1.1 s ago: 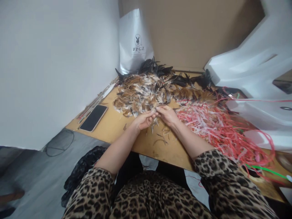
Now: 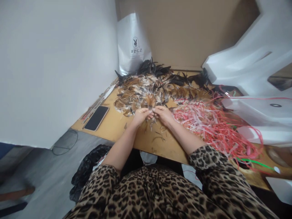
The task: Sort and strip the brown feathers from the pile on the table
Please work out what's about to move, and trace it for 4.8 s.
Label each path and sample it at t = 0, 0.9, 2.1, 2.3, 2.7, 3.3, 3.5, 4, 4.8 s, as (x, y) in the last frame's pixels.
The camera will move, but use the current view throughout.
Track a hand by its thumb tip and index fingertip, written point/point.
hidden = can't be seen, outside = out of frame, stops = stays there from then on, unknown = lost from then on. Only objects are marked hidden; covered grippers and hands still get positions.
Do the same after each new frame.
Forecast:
small bunch of brown feathers: (151, 103) (143, 105) (146, 105) (146, 105) (139, 104) (138, 104) (139, 104) (144, 106) (145, 106)
left hand: (152, 111)/(152, 113) (144, 110)/(145, 109) (149, 113)/(149, 114) (149, 114)/(150, 115) (142, 108)/(142, 109) (141, 108)/(142, 108) (142, 108)/(142, 108) (147, 112)/(148, 113) (149, 113)/(149, 114)
right hand: (153, 109)/(153, 110) (151, 109)/(153, 110) (148, 110)/(151, 112) (148, 110)/(151, 112) (154, 114)/(154, 115) (150, 118)/(149, 119) (151, 112)/(152, 112) (148, 110)/(149, 110) (148, 111)/(151, 112)

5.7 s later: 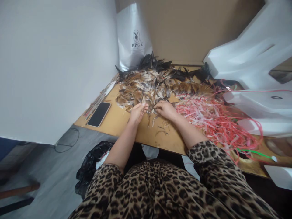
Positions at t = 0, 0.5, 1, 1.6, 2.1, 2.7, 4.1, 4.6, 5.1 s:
left hand: (145, 103)/(146, 104) (146, 104)/(146, 105) (151, 107)/(152, 108) (148, 105)/(148, 106) (143, 102)/(143, 103) (147, 105)/(147, 104) (150, 107)/(151, 107) (151, 108)/(152, 108) (152, 109)/(153, 109)
right hand: (156, 109)/(154, 108) (156, 106)/(156, 107) (152, 105)/(154, 105) (152, 105)/(152, 106) (151, 111)/(150, 110) (160, 104)/(157, 103) (153, 104)/(155, 106) stops

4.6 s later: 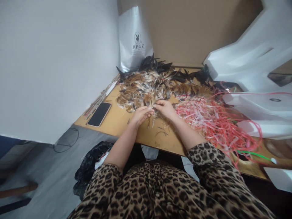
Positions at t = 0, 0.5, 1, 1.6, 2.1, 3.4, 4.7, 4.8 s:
small bunch of brown feathers: (148, 101) (149, 102) (149, 102) (150, 102) (152, 101) (142, 101) (148, 101) (148, 101)
left hand: (151, 108)/(152, 109) (152, 109)/(153, 110) (153, 110)/(154, 111) (153, 110)/(154, 111) (153, 109)/(154, 111) (145, 105)/(147, 104) (151, 109)/(152, 109) (151, 109)/(152, 109)
right hand: (153, 106)/(156, 108) (152, 106)/(155, 109) (152, 107)/(155, 108) (151, 108)/(154, 109) (151, 106)/(155, 109) (157, 112)/(158, 113) (155, 107)/(157, 106) (155, 107)/(157, 106)

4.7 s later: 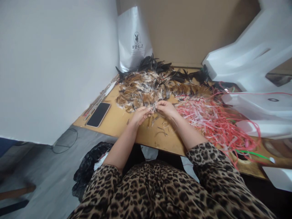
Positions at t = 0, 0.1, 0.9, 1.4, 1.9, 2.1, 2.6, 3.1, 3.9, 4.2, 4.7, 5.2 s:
right hand: (155, 107)/(156, 106) (155, 107)/(156, 106) (157, 103)/(159, 106) (152, 110)/(157, 112) (153, 109)/(156, 108) (154, 109)/(156, 108) (153, 106)/(156, 107) (155, 104)/(158, 105) (151, 107)/(152, 105) stops

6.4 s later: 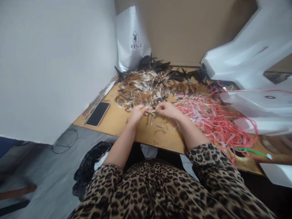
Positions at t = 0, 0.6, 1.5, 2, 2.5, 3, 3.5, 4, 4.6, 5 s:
small bunch of brown feathers: (145, 100) (149, 101) (140, 99) (145, 101) (147, 101) (147, 101) (146, 101) (148, 102) (149, 103) (151, 103)
left hand: (149, 107)/(149, 107) (151, 110)/(151, 112) (143, 103)/(143, 105) (149, 107)/(149, 107) (150, 108)/(150, 108) (150, 107)/(150, 107) (151, 109)/(151, 110) (153, 110)/(154, 112) stops
right hand: (158, 111)/(156, 112) (155, 107)/(155, 107) (147, 109)/(148, 110) (151, 105)/(155, 108) unknown

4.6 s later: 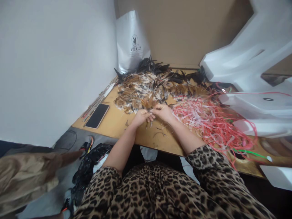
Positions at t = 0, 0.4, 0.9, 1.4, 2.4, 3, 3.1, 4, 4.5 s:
small bunch of brown feathers: (149, 105) (151, 105) (151, 105) (145, 102) (140, 102) (140, 103) (141, 102) (147, 105) (144, 105)
left hand: (154, 113)/(154, 117) (154, 113)/(154, 116) (153, 113)/(153, 115) (148, 108)/(150, 109) (143, 106)/(145, 106) (144, 106)/(146, 106) (144, 106)/(146, 107) (150, 111)/(152, 112) (148, 110)/(149, 109)
right hand: (150, 111)/(153, 113) (150, 110)/(155, 113) (150, 110)/(154, 111) (150, 111)/(150, 106) (155, 118)/(153, 117) (152, 116)/(152, 117) (153, 111)/(153, 112) (156, 105)/(158, 106) (157, 105)/(157, 105)

